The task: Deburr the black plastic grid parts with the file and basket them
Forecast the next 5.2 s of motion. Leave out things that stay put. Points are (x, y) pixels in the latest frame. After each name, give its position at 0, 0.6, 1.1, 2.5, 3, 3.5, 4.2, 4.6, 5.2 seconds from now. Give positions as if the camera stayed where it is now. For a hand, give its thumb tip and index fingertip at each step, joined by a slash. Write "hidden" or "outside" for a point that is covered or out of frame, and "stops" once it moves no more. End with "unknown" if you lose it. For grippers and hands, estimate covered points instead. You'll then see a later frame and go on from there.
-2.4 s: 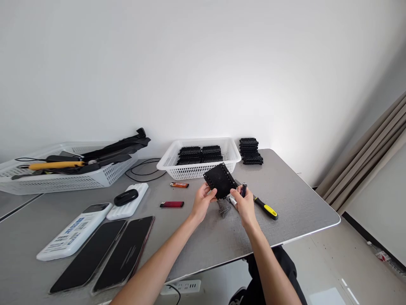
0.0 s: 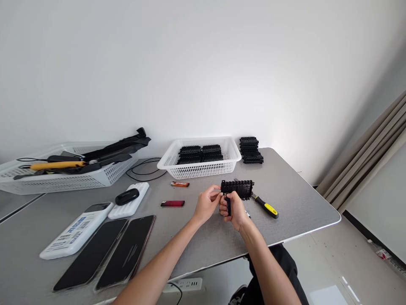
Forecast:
black plastic grid part: (237, 189) (235, 188) (232, 187) (222, 179) (229, 188) (227, 186) (233, 186) stops
blue-handled deburring tool: (228, 205) (234, 202) (248, 195) (245, 190) (247, 189) (241, 194) (232, 202) (233, 203) (238, 199)
left hand: (225, 194)/(224, 192) (223, 192)/(222, 191) (221, 191)/(220, 190) (218, 191)/(211, 188) (222, 189)/(224, 184) (222, 191)/(220, 188) (226, 195)/(225, 192) stops
right hand: (227, 196)/(226, 203) (233, 193)/(231, 200) (248, 187)/(247, 194) (234, 187)/(241, 194) (238, 190)/(244, 194) unknown

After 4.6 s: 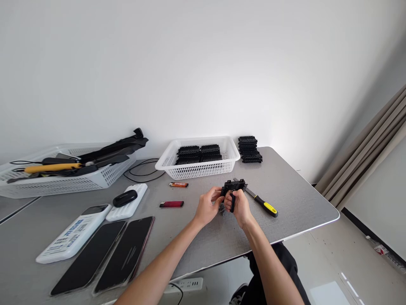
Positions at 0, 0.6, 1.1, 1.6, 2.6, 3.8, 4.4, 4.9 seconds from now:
black plastic grid part: (233, 186) (232, 187) (233, 186) (218, 179) (231, 178) (224, 175) (233, 180) (236, 183)
blue-handled deburring tool: (233, 202) (237, 199) (231, 203) (245, 191) (252, 188) (240, 194) (230, 205) (232, 206)
left hand: (225, 196)/(225, 192) (224, 195)/(223, 192) (224, 196)/(224, 192) (215, 186)/(212, 180) (219, 187)/(221, 182) (218, 188)/(215, 180) (223, 192)/(222, 185) (225, 194)/(226, 188)
right hand: (232, 193)/(231, 200) (238, 189)/(236, 196) (231, 191)/(229, 199) (237, 184)/(240, 192) (241, 188)/(249, 191) (238, 185)/(239, 192) (229, 194)/(228, 202) (230, 196)/(231, 204)

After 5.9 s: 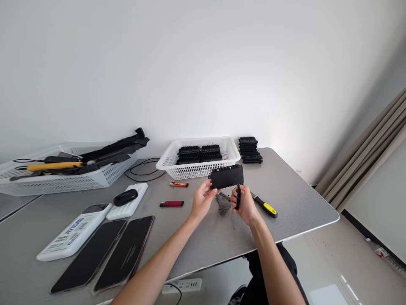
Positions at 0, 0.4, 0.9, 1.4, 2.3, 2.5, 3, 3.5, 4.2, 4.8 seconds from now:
black plastic grid part: (226, 176) (229, 180) (231, 181) (225, 176) (219, 173) (219, 173) (222, 177) (229, 188) (223, 187) (223, 187)
metal file with yellow and black handle: (258, 200) (258, 200) (258, 200) (258, 200) (258, 200) (258, 200) (258, 200) (258, 200) (253, 195) (251, 184)
left hand: (219, 188)/(216, 181) (219, 190)/(218, 183) (221, 190)/(220, 184) (217, 188)/(215, 181) (213, 186)/(210, 180) (213, 186)/(209, 180) (214, 187)/(211, 184) (211, 184)/(214, 179) (215, 188)/(211, 184) (216, 189)/(210, 186)
right hand: (239, 187)/(236, 195) (239, 190)/(239, 197) (239, 191)/(239, 197) (239, 185)/(236, 193) (238, 198)/(240, 197) (238, 199)/(240, 199) (243, 182)/(235, 189) (240, 185)/(239, 188) (255, 198)/(255, 195) (255, 182)/(253, 193)

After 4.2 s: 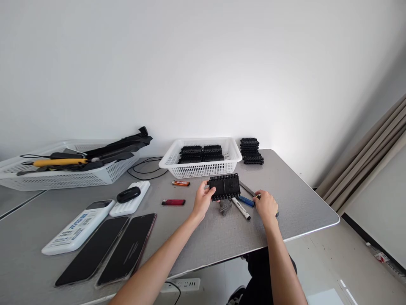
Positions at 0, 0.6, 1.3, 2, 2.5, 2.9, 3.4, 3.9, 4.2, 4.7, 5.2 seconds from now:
metal file with yellow and black handle: (255, 196) (254, 184) (244, 191) (247, 191) (250, 190) (253, 188) (255, 187) (257, 187) (252, 189) (252, 189) (249, 191)
right hand: (256, 198)/(256, 195) (256, 183)/(254, 193) (243, 188)/(252, 199) (244, 187)/(254, 198) (248, 186)/(257, 198) (250, 185)/(259, 197) (253, 185)/(262, 197) (254, 185)/(262, 197) (249, 186)/(258, 198) stops

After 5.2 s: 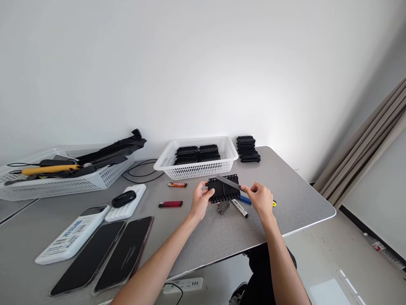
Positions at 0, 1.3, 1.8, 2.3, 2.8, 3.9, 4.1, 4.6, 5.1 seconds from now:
black plastic grid part: (223, 188) (223, 199) (226, 197) (219, 190) (227, 192) (220, 195) stops
metal file with yellow and black handle: (243, 189) (243, 187) (249, 187) (242, 193) (249, 187) (240, 189) (228, 194) (225, 196) (228, 194)
left hand: (217, 189)/(209, 186) (222, 190)/(217, 191) (214, 185)/(220, 183) (206, 182)/(208, 182) (219, 189)/(218, 183) (221, 190)/(214, 184) stops
right hand: (243, 185)/(253, 196) (234, 190)/(237, 193) (240, 185)/(242, 189) (229, 198)/(234, 195) (239, 185)/(243, 191) (237, 186)/(236, 200) (227, 193)/(228, 210) (225, 194)/(229, 211) (227, 192)/(231, 210)

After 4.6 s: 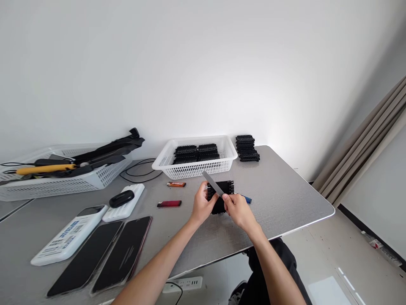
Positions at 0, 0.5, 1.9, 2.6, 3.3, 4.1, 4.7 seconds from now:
metal file with yellow and black handle: (224, 196) (227, 194) (228, 191) (230, 190) (224, 196) (234, 190) (241, 192)
left hand: (221, 191)/(215, 185) (219, 190)/(213, 184) (217, 189)/(209, 184) (216, 189)/(208, 183) (216, 189)/(205, 178) (217, 190)/(204, 175) (212, 187)/(208, 180)
right hand: (225, 194)/(228, 211) (227, 192)/(231, 210) (232, 192)/(229, 203) (233, 190)/(232, 204) (224, 194)/(227, 212) (234, 190)/(237, 206) (232, 191)/(234, 199)

